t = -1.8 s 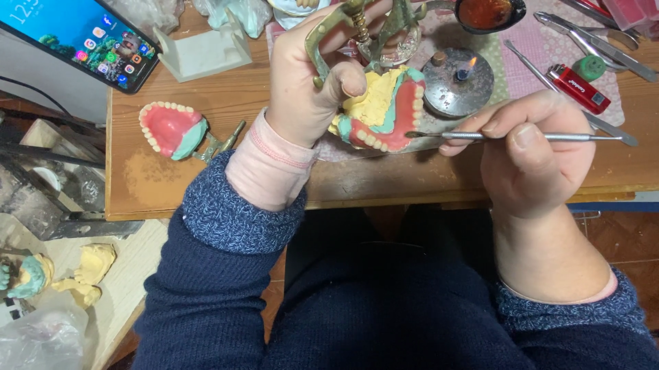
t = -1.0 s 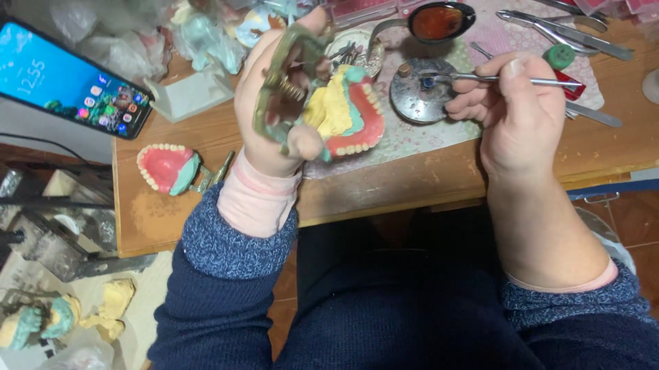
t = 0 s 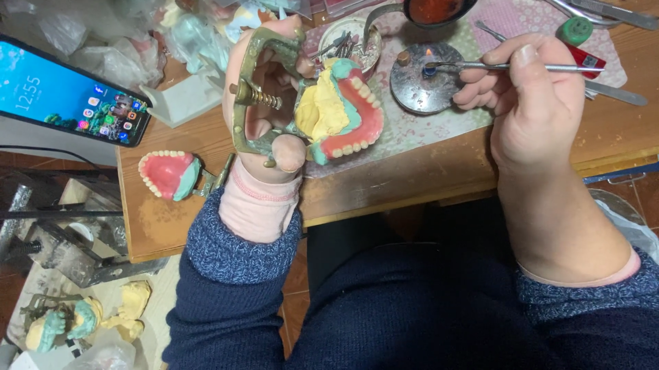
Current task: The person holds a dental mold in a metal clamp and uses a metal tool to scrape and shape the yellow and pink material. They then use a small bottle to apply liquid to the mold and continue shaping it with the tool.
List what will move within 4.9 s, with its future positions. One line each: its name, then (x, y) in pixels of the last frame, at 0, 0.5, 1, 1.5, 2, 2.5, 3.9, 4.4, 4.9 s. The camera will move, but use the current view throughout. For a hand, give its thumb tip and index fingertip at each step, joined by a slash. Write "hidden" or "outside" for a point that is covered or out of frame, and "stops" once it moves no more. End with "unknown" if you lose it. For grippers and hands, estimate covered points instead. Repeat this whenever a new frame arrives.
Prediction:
dental mold on brass clamp: (312, 108) (311, 109) (306, 116) (306, 118) (303, 117) (302, 120) (303, 115) (303, 118) (310, 119)
metal wax spatula with pointed end: (515, 67) (516, 69) (499, 133) (461, 149) (458, 151) (451, 159) (448, 157) (437, 153) (438, 147)
left hand: (291, 164)/(277, 27) (291, 179)/(263, 29) (289, 199)/(279, 51) (285, 185)/(289, 33) (280, 188)/(282, 33) (282, 195)/(287, 30) (283, 178)/(275, 27) (291, 192)/(291, 30) (308, 196)/(291, 49)
right hand: (531, 52)/(500, 69) (530, 55)/(497, 73) (517, 133)/(473, 125) (466, 146)/(438, 145) (463, 156)/(435, 143) (449, 165)/(429, 151) (447, 169)/(430, 145) (431, 159)/(413, 142) (434, 154)/(419, 137)

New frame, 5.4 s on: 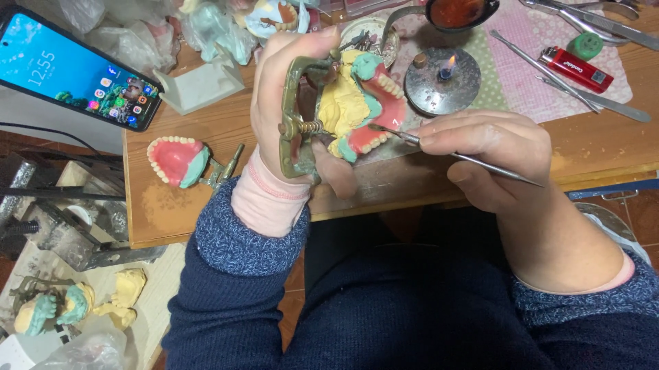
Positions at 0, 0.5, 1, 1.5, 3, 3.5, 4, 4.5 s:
dental mold on brass clamp: (340, 111) (337, 97) (327, 93) (336, 87) (340, 107) (336, 112) (339, 115) (342, 117)
metal wax spatula with pointed end: (456, 155) (568, 30) (583, 34) (536, 101) (534, 95) stops
small translucent bottle with nozzle: hidden outside outside outside (447, 137) (471, 122) (434, 146) (454, 132)
left hand: (362, 199)/(319, 35) (376, 199)/(299, 28) (364, 196)/(266, 30) (380, 182)/(280, 48) (400, 179)/(326, 118) (398, 181)/(300, 106) (396, 184)/(317, 116) (400, 185)/(318, 114)
right hand: (449, 169)/(432, 144) (556, 15)/(536, 23) (590, 45)/(570, 38) (533, 103)/(527, 93) (425, 166)/(457, 106) (443, 159)/(482, 99) (419, 177)/(444, 114) (435, 160)/(464, 100)

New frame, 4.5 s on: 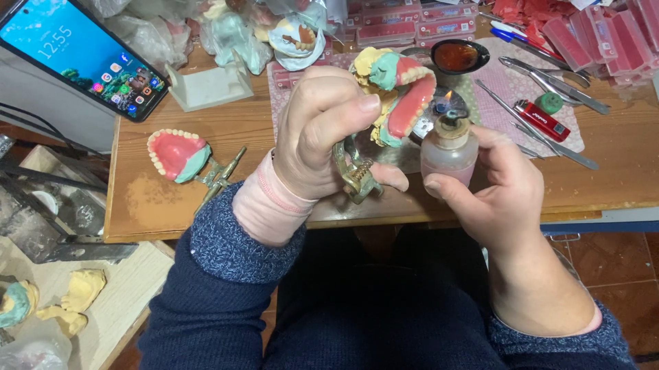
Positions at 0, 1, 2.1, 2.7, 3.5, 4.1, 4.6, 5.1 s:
dental mold on brass clamp: (379, 117) (375, 114) (378, 115) (376, 111) (366, 106) (351, 94) stops
small translucent bottle with nozzle: (449, 154) (435, 169) (427, 165) (461, 152) (474, 144) (435, 169) (422, 168) (423, 168)
left hand: (412, 187)/(370, 107) (408, 170)/(360, 103) (404, 183)/(370, 111) (408, 180)/(361, 101) (374, 198)/(306, 44) (345, 152)/(275, 1) (323, 119)/(282, 1) (312, 108)/(297, 4)
right hand: (428, 178)/(458, 130) (417, 190)/(445, 147) (408, 191)/(436, 141) (433, 181)/(469, 135) (441, 177)/(480, 125) (406, 202)/(448, 145) (393, 192)/(436, 144) (395, 193)/(437, 147)

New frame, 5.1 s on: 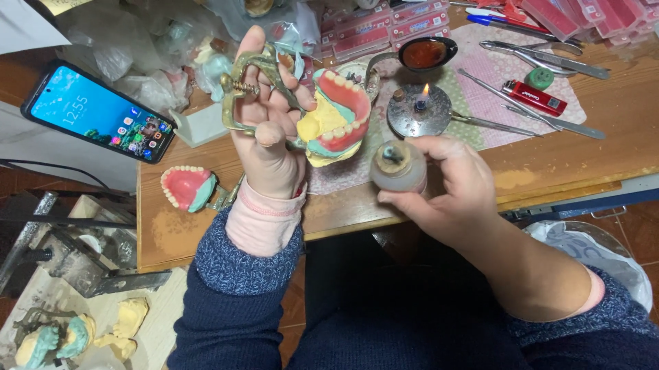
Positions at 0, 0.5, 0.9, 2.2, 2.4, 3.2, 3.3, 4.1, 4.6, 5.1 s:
dental mold on brass clamp: (311, 113) (310, 116) (310, 119) (309, 135) (310, 138) (317, 153) (318, 155) (315, 161) (308, 155) (313, 156)
small translucent bottle with nozzle: (398, 169) (395, 171) (399, 167) (393, 179) (396, 190) (401, 177) (400, 178) (404, 185) (405, 192) (412, 188)
left hand: (268, 134)/(257, 42) (254, 137)/(260, 49) (233, 139)/(268, 45) (224, 112)/(294, 55) (227, 108)/(305, 57) (247, 122)/(324, 65) (248, 132)/(327, 74) (250, 154)/(312, 80) (238, 155)/(300, 65) (263, 174)/(303, 68)
right hand: (381, 195)/(410, 145) (378, 200)/(406, 152) (383, 193)/(412, 145) (389, 211)/(402, 157) (391, 222)/(400, 168) (397, 208)/(407, 157) (396, 210)/(406, 157) (401, 215)/(409, 165) (403, 224)/(408, 173) (405, 217)/(418, 166)

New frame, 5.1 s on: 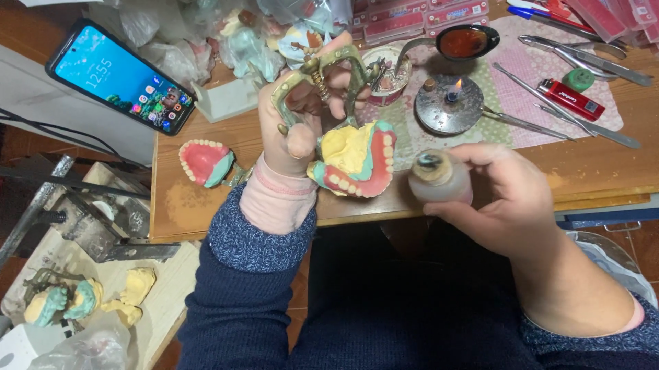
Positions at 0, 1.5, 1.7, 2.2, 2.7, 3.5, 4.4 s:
dental mold on brass clamp: (342, 137) (345, 136) (345, 135) (343, 134) (342, 141) (324, 137) (318, 144)
small translucent bottle with nozzle: (440, 179) (417, 165) (426, 183) (428, 173) (423, 163) (432, 179) (472, 173)
left hand: (293, 149)/(338, 44) (377, 168)/(349, 57) (380, 159)/(348, 53) (372, 164)/(340, 50) (354, 144)/(349, 58) (305, 169)/(326, 46) (289, 228)/(310, 65)
right hand: (429, 208)/(448, 156) (404, 192)/(425, 143) (419, 208)/(434, 162) (419, 198)/(435, 153) (409, 190)/(436, 141) (423, 207)/(440, 155) (453, 201)/(473, 157)

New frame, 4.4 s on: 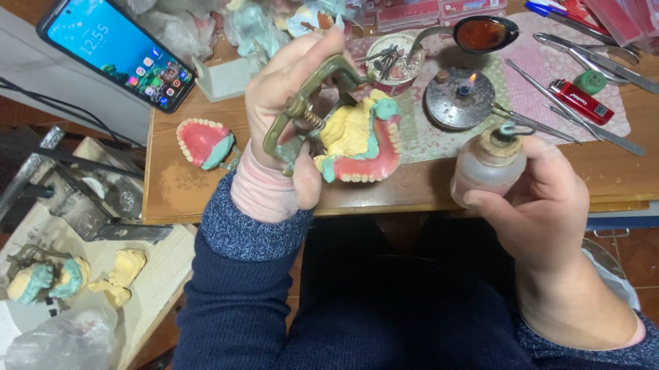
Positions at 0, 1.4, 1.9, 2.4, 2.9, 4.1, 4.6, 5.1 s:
dental mold on brass clamp: (342, 125) (370, 119) (360, 122) (375, 134) (363, 133) (365, 127) (374, 133) (366, 139)
small translucent bottle with nozzle: (488, 168) (441, 160) (437, 167) outside outside outside hidden hidden
slim double-ended metal carver: (553, 100) (553, 100) (553, 100) (553, 100) (553, 100) (564, 170) (508, 173) (503, 173)
left hand: (307, 212)/(338, 40) (394, 152)/(345, 116) (361, 166)/(329, 123) (395, 202)/(339, 99) (367, 183)/(350, 104) (361, 144)/(367, 76) (357, 126)/(393, 83) (347, 128)/(375, 84)
right hand: (466, 195)/(491, 151) (425, 186)/(461, 130) (423, 194)/(449, 139) outside outside (496, 165)/(506, 159) (439, 166)/(451, 163) (429, 170)/(440, 176)

